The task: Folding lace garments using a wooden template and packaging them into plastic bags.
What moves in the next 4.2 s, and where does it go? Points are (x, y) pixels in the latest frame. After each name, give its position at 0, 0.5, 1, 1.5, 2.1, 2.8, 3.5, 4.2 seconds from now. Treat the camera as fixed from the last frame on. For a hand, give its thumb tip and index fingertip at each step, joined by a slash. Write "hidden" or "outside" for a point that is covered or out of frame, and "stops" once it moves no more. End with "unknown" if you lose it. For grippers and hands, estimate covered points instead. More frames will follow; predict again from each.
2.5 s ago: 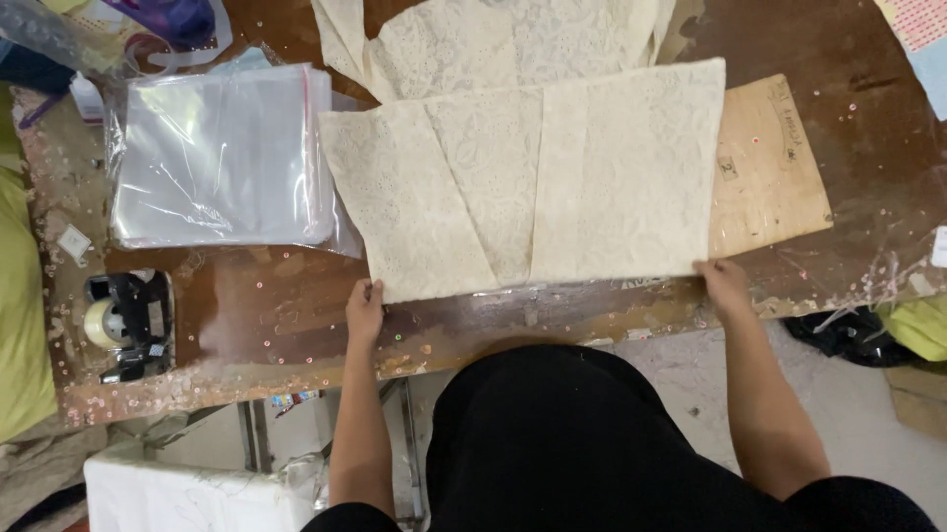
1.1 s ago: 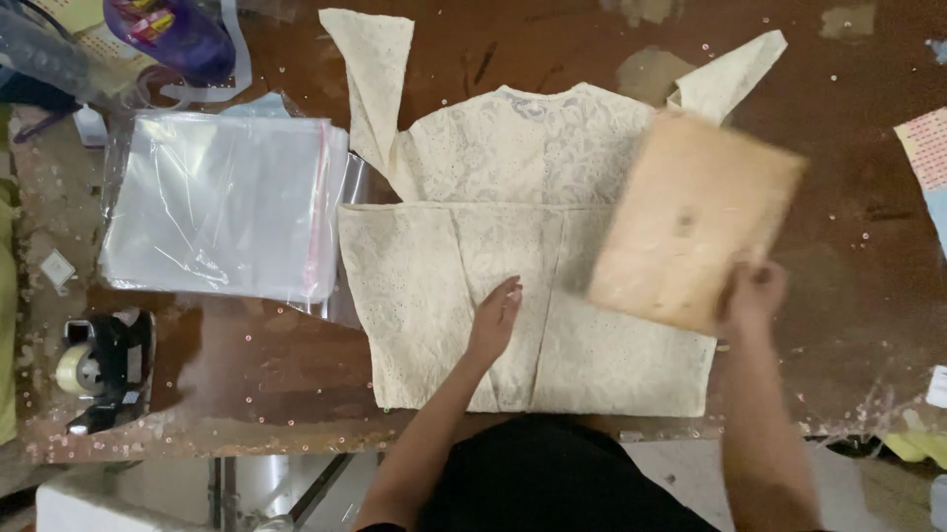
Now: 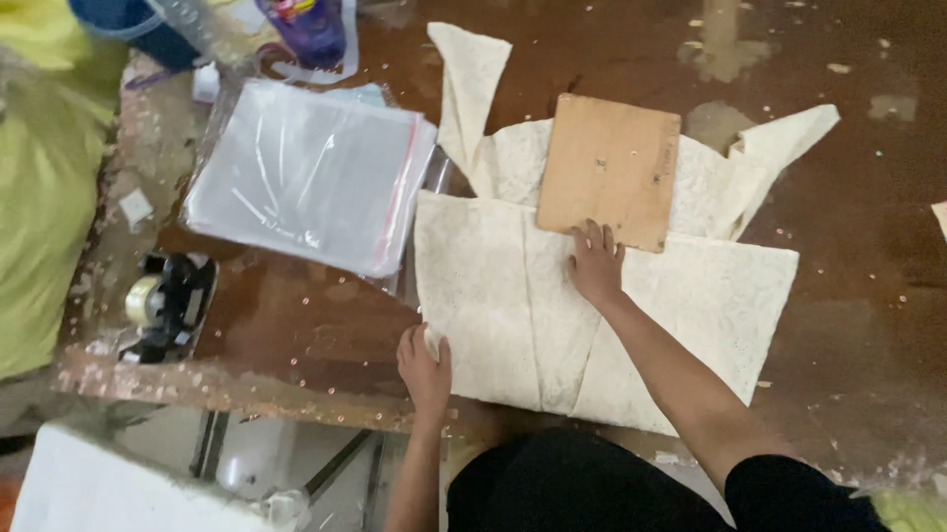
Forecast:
cream lace garment: (592, 288) (606, 297) (627, 288) (608, 261) (659, 288) (691, 305) (662, 283) (665, 262)
wooden template board: (610, 171) (623, 147) stops
left hand: (444, 338)/(427, 324) (480, 360)/(483, 332) (544, 344)/(543, 339) (469, 346)/(451, 322) (590, 374)/(580, 336) (544, 426)/(553, 394) (599, 384)/(599, 362) (601, 373)/(599, 353)
right hand: (565, 260)/(565, 234) (464, 265)/(467, 247) (619, 296)/(636, 291) (445, 172)/(461, 164) (620, 283)/(638, 275) (606, 402)/(607, 390) (681, 272)/(679, 267) (747, 150)/(746, 145)

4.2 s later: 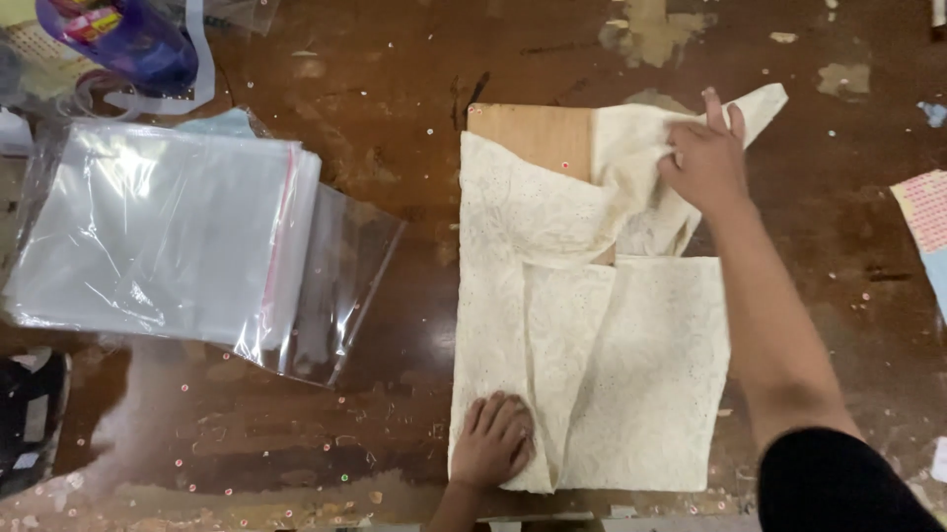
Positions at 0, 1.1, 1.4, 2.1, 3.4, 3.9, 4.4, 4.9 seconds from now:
cream lace garment: (589, 303) (601, 345) (586, 351) (599, 322) (545, 328) (556, 307) (519, 328) (510, 344)
left hand: (527, 443)/(523, 417) (514, 468)/(519, 428) (501, 444)/(512, 419) (563, 391)/(578, 378) (570, 441)/(569, 414) (574, 476)/(567, 483) (512, 493)/(509, 479) (507, 520)/(508, 502)
right hand: (673, 159)/(672, 152) (776, 317)/(788, 314) (672, 373)/(693, 360) (688, 380)/(702, 366) (623, 283)/(633, 272) (622, 205)/(630, 198) (478, 441)/(468, 421) (541, 517)/(525, 487)

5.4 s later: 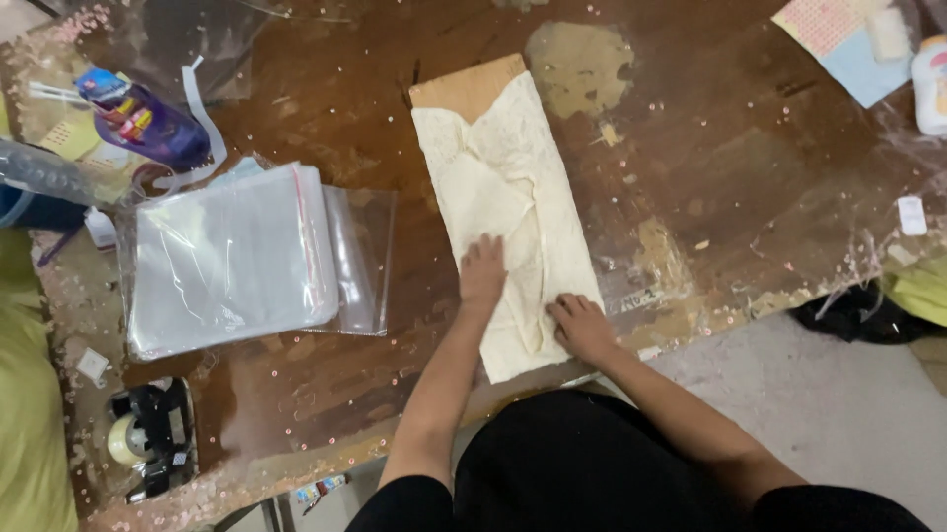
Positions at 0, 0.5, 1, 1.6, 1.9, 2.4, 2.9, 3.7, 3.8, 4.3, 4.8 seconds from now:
cream lace garment: (511, 222) (507, 207) (505, 198) (501, 198) (504, 155) (509, 186) (511, 198) (487, 156) (489, 153) (480, 142) (510, 237)
wooden template board: (469, 87) (469, 87) (469, 87) (469, 87) (469, 87) (469, 87) (469, 87) (469, 87) (469, 87) (464, 87) (550, 317)
left hand: (506, 270)/(502, 243) (374, 236)/(351, 231) (370, 154)/(362, 171) (337, 219)/(327, 218) (423, 124)/(390, 89) (601, 157)/(608, 131) (491, 195)/(495, 165) (432, 177)/(428, 180) (429, 163)/(426, 174) (418, 170)/(404, 168) (453, 291)/(446, 283)
right hand: (558, 325)/(549, 307) (562, 315)/(549, 300) (560, 312)/(547, 297) (553, 255)/(551, 237) (506, 227)/(507, 199) (518, 213)/(521, 191) (543, 225)/(537, 208) (541, 134)/(545, 147) (535, 128)/(542, 142) (541, 141)/(550, 134) (557, 221)/(546, 204)

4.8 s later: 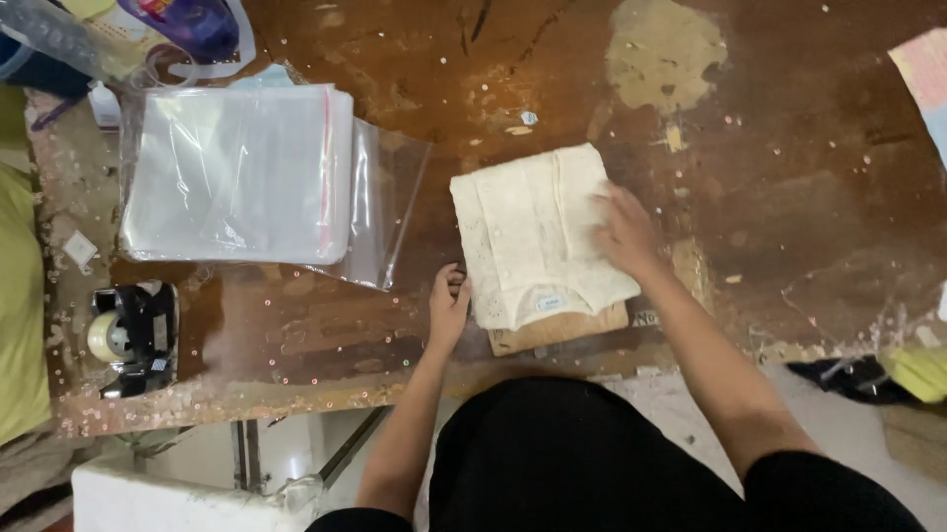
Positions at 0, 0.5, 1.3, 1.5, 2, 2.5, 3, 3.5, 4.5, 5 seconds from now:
cream lace garment: (540, 236) (544, 234) (548, 242) (548, 242) (552, 234) (555, 238) (557, 255) (581, 264) (574, 295) (596, 289)
wooden template board: (559, 328) (570, 326) (582, 337) (621, 379) (750, 258) (757, 240) stops
clear plastic bag: (385, 207) (385, 207) (385, 207) (385, 207) (385, 207) (385, 207) (385, 207) (385, 207) (440, 228) (448, 199)
left hand: (468, 280)/(461, 268) (482, 285)/(476, 273) (496, 284)/(486, 279) (493, 286)/(487, 285) (504, 284)/(490, 284) (510, 298)/(497, 301) (528, 300)/(500, 288) (605, 306)/(588, 283) (512, 296)/(511, 275) (516, 228)/(532, 213)
right hand: (593, 232)/(586, 210) (617, 255)/(629, 253) (584, 356)/(587, 356) (661, 442)/(655, 446) (738, 296)/(775, 299) (511, 234)/(513, 204) (594, 243)/(603, 218) (583, 270)/(589, 252) (569, 295)/(594, 293) (583, 297)/(606, 288)

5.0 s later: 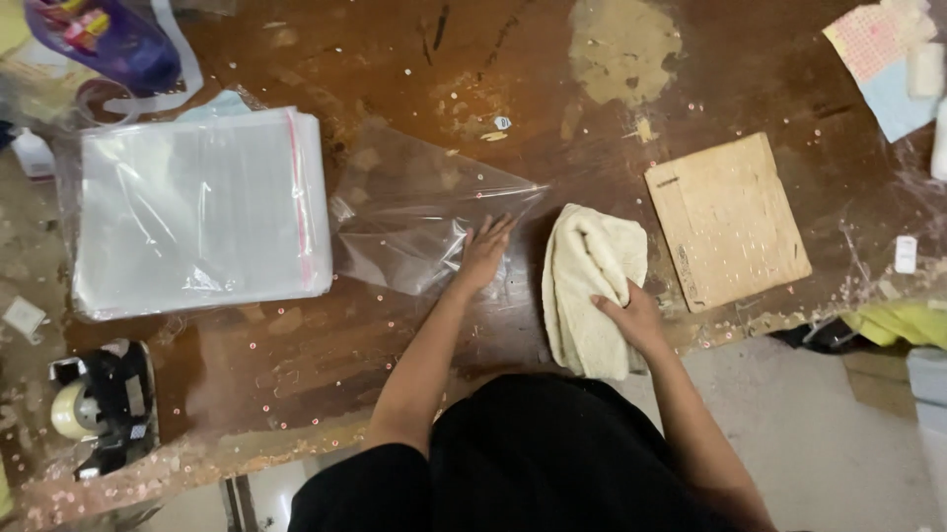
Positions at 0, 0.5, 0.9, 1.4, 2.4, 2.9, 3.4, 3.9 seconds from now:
cream lace garment: (595, 288) (589, 308) (586, 301) (524, 257) (514, 264) (516, 269) (517, 239) (489, 188)
clear plastic bag: (429, 214) (453, 238) (480, 234) (485, 219) (511, 253) (508, 259) (512, 232) (492, 194)
left hand: (506, 237)/(519, 220) (545, 298)/(563, 286) (563, 309)/(582, 291) (624, 358)/(631, 320) (456, 312)/(450, 312) (491, 298)/(477, 291) (529, 303)/(493, 280) (466, 307)/(441, 276)
right hand: (586, 299)/(604, 286) (592, 333)/(584, 311) (581, 330)/(582, 307) (551, 296)/(557, 277) (531, 299)/(540, 252) (566, 287)/(581, 252) (566, 310)/(556, 318) (558, 285)/(570, 259)

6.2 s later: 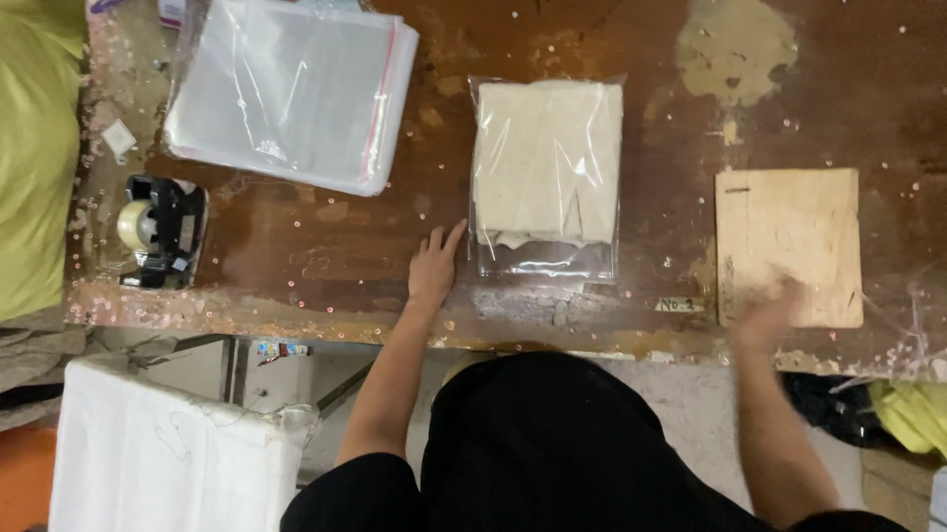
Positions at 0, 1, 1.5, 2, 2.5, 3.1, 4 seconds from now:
cream lace garment: (547, 163) (536, 180) (601, 191) (594, 194) (599, 176) (628, 92) hidden
clear plastic bag: (546, 177) (536, 180) (601, 191) (594, 194) (598, 177) (628, 93) hidden
left hand: (442, 257)/(459, 224) (469, 235)/(448, 218) (633, 240)/(636, 221) (588, 203)/(593, 174) (593, 191)/(599, 165) (610, 136)/(621, 118) (591, 268)/(591, 243)
right hand: (761, 307)/(771, 315) (613, 249)/(614, 237) (539, 285)/(541, 279) (594, 205)/(603, 181) (593, 200)/(603, 172) (586, 188)/(567, 178) (593, 296)/(595, 275)

